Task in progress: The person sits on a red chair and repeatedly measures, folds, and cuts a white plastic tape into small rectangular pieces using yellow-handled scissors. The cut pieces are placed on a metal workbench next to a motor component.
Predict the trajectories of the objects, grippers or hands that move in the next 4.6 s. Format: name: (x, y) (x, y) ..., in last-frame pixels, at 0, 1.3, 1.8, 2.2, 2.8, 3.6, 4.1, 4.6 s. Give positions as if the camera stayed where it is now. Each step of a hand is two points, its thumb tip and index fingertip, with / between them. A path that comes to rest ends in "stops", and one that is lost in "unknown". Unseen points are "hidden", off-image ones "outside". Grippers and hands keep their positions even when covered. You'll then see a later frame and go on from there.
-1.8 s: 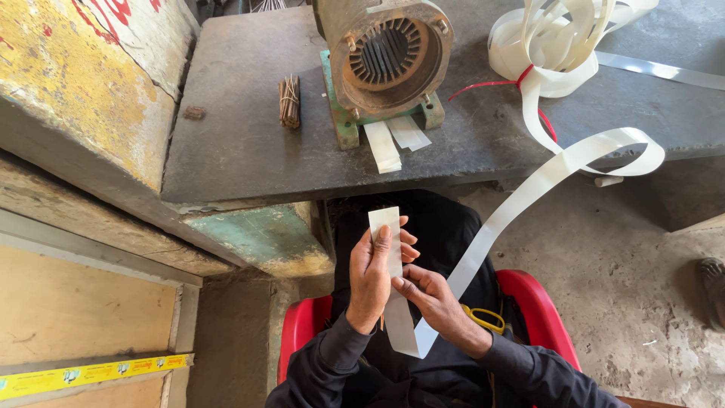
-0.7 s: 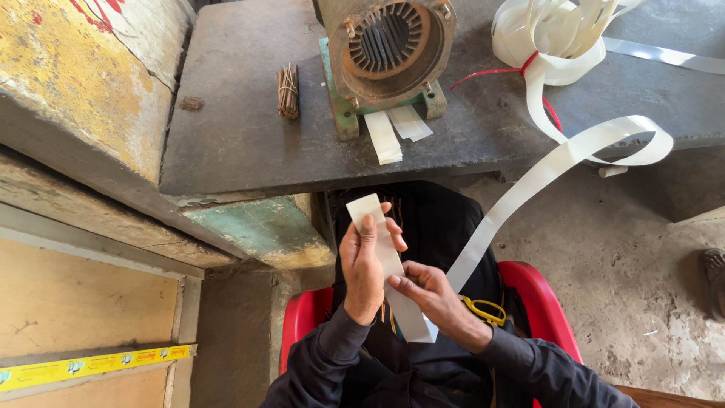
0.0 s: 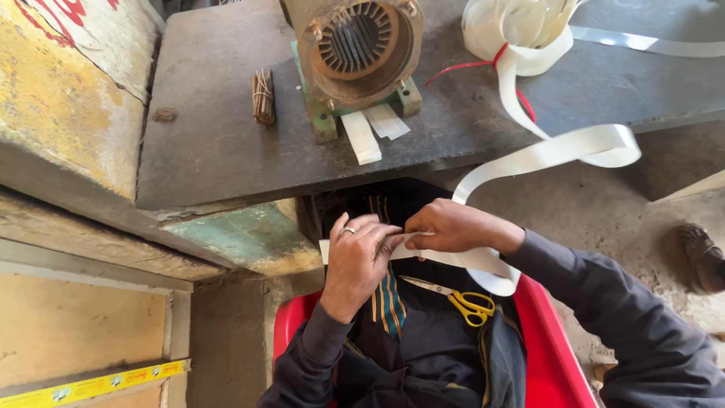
yellow-handled scissors: (455, 298) (449, 293) (450, 294) (431, 306) (403, 284) (416, 217) (424, 211) (422, 215)
long white plastic tape: (498, 169) (480, 194) (473, 194) (469, 190) (469, 189) (478, 179) (476, 170) (479, 167)
white tape template piece: (331, 249) (287, 262) (291, 258) (296, 255) (307, 257) (322, 191) (328, 181) (327, 180)
left hand: (398, 238)/(396, 225) (352, 223)/(350, 225) (359, 220)/(357, 221) (364, 218)/(362, 219) (377, 223)/(375, 224) (400, 163)/(396, 161) (410, 158)/(407, 156) (412, 159)/(409, 156)
right hand: (408, 247)/(415, 244) (457, 313)/(445, 296) (473, 313)/(458, 282) (465, 344)/(421, 310) (413, 326)/(395, 282) (425, 259)/(400, 219) (428, 255)/(405, 215) (423, 257)/(408, 216)

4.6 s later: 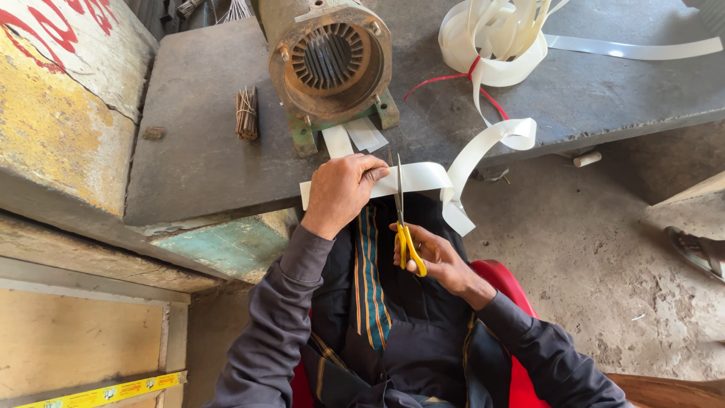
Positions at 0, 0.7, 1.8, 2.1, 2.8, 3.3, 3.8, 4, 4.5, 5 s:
yellow-handled scissors: (401, 224) (402, 223) (436, 303) (446, 304) stops
long white plastic tape: (459, 173) (461, 168) (491, 156) (491, 156) (491, 156) (491, 156) (491, 156) (500, 155) (364, 220) (388, 231)
white tape template piece: (306, 194) (308, 198) (375, 244) (386, 255) (327, 237) (324, 244) (337, 253) (338, 254) (393, 264) (406, 274)
cut white tape piece: hidden hidden (390, 250) (402, 256) (382, 135) (378, 130) stops
left hand: (388, 169)/(386, 166) (390, 173)/(388, 170) (382, 240)/(378, 236) (390, 250)/(387, 246) (334, 216)/(330, 211) (331, 217)/(326, 211) (342, 220)/(337, 213) (341, 223)/(337, 216) (414, 268)/(412, 258) (419, 285)/(424, 274)
right hand: (406, 266)/(392, 225) (405, 265)/(393, 226) (449, 307)/(438, 296) (407, 257)/(409, 246) (405, 161)/(393, 152) (398, 149)/(382, 135) (485, 203)/(461, 213) (480, 189)/(466, 190) (445, 216)/(447, 246) (427, 275)/(433, 299)

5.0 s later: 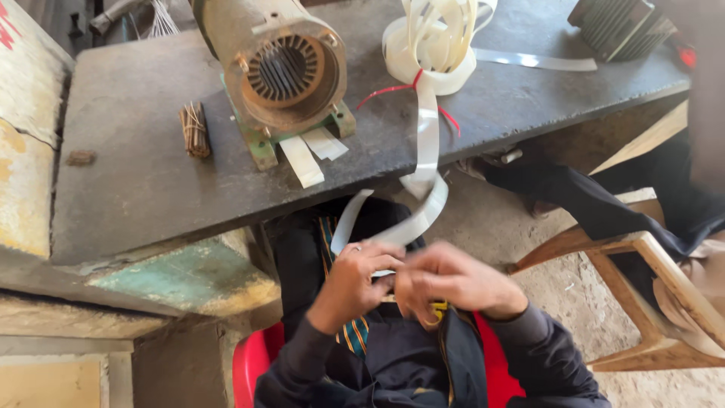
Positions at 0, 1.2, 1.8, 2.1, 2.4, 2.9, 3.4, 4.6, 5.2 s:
long white plastic tape: (433, 204) (483, 227) (566, 211) (661, 231) (561, 236) (495, 235) (429, 247) (477, 240) (486, 228)
white tape template piece: (383, 274) (336, 289) (364, 311) (341, 296) (350, 295) (338, 254) (332, 243) (380, 176) (379, 174)
left hand: (396, 284)/(400, 272) (345, 271)/(345, 265) (354, 309)/(357, 298) (322, 293)/(327, 280) (317, 266)/(294, 244) (338, 247)/(357, 238) (324, 224)/(336, 218) (376, 157)/(386, 146) (375, 153)/(386, 142)
right hand: (407, 271)/(414, 294) (435, 220)/(427, 213) (395, 301)/(382, 284) (401, 261)/(392, 247) (372, 305)/(359, 281) (349, 282)/(340, 288) (347, 269)/(340, 268) (388, 209)/(379, 208) (387, 208)/(378, 207)

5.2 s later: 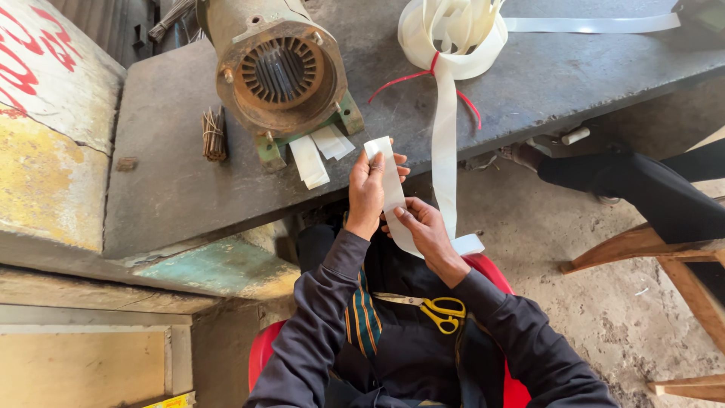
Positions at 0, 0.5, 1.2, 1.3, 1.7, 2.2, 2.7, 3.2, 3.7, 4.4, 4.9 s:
yellow-handled scissors: (426, 304) (426, 304) (426, 304) (426, 304) (426, 304) (426, 304) (426, 304) (426, 304) (420, 305) (418, 281) (374, 204)
long white plastic tape: (458, 244) (457, 244) (458, 244) (458, 244) (458, 244) (458, 244) (458, 241) (449, 236) (442, 206) (438, 174) (439, 152)
white tape template piece: (386, 173) (385, 175) (386, 178) (386, 178) (385, 178) (375, 179) (361, 194) (317, 243) (300, 253) (295, 212) (282, 184)
left hand: (378, 153)/(392, 140) (377, 155)/(390, 143) (378, 157)/(391, 145) (378, 157)/(390, 145) (377, 158)/(388, 144) (367, 158)/(377, 145) (343, 173)/(345, 156) (386, 226)/(385, 210) (367, 224)/(365, 222) (366, 183)/(367, 182) (355, 152)/(351, 151)
right hand: (397, 208)/(390, 207) (396, 210)/(388, 208) (394, 211)/(387, 213) (394, 211)/(386, 213) (394, 212)/(385, 214) (389, 218)/(382, 215) (387, 225)/(382, 222) (403, 234)/(399, 228) (428, 306)/(421, 286) (438, 319)/(413, 280) (385, 236)/(369, 203)

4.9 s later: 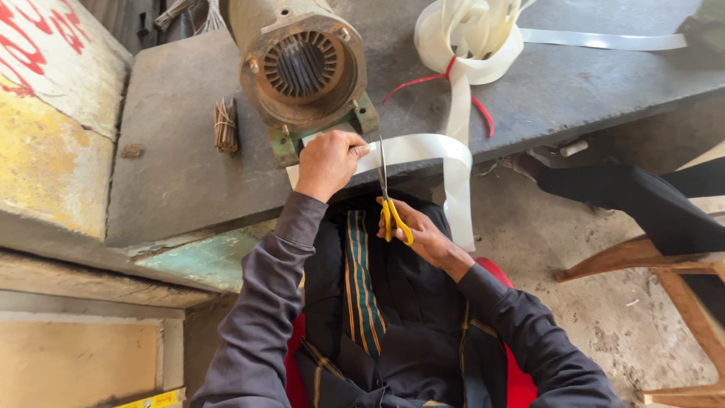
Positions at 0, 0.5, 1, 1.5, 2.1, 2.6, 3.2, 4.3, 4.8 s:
yellow-handled scissors: (387, 201) (383, 203) (383, 203) (383, 204) (383, 206) (383, 205) (382, 204) (416, 314) (416, 314)
long white plastic tape: (453, 152) (452, 157) (449, 158) (449, 159) (450, 159) (451, 164) (452, 169) (439, 165) (439, 165)
white tape template piece: (293, 176) (298, 182) (296, 183) (296, 185) (295, 184) (296, 186) (298, 189) (377, 294) (362, 295)
cut white tape piece: hidden hidden hidden hidden hidden hidden hidden (385, 298) (408, 173)
left hand: (369, 148)/(364, 147) (368, 156)/(363, 157) (366, 159)/(362, 159) (367, 160)/(362, 159) (366, 159)/(361, 159) (367, 163)/(363, 163) (367, 169)/(363, 167) (379, 288)/(378, 287) (374, 279)/(369, 284)
right hand: (396, 234)/(379, 200) (390, 233)/(377, 202) (388, 234)/(377, 202) (387, 234)/(377, 202) (385, 236)/(379, 205) (386, 235)/(378, 205) (385, 235)/(378, 204) (415, 314)/(406, 288) (459, 197)/(457, 192)

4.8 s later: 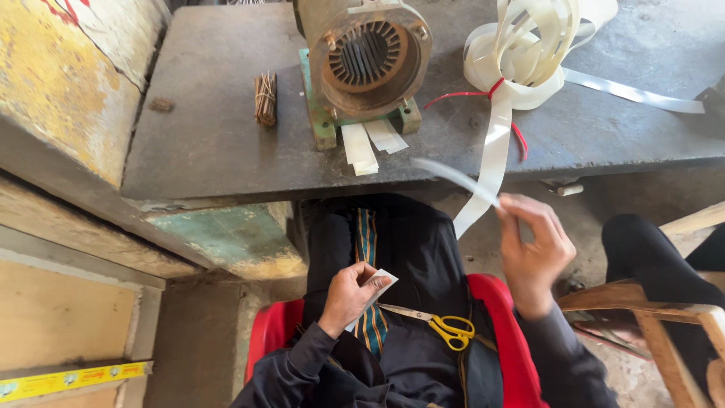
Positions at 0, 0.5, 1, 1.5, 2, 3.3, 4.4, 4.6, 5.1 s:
long white plastic tape: (489, 176) (489, 176) (489, 176) (484, 195) (506, 212) (558, 239) (577, 247) (581, 248) (593, 250)
white tape template piece: (374, 292) (381, 285) (376, 290) (389, 307) (386, 289) (427, 227) (425, 246) (428, 246) (448, 214)
cut white tape piece: (457, 179) (388, 137) stops
left hand: (390, 279)/(382, 282) (392, 279)/(384, 281) (388, 274)/(384, 276) (403, 283)/(405, 285) (352, 233)/(363, 216) (420, 201)/(422, 194) (427, 223)/(427, 221) (435, 218)/(434, 209) (453, 191)/(448, 177)
right hand: (499, 211)/(499, 206) (406, 164)/(398, 158) (418, 188)/(418, 181) (455, 214)/(457, 208) (538, 193)/(526, 186) (432, 219)/(425, 214) (450, 218)/(439, 215) (452, 217)/(442, 213) (468, 189)/(459, 185)

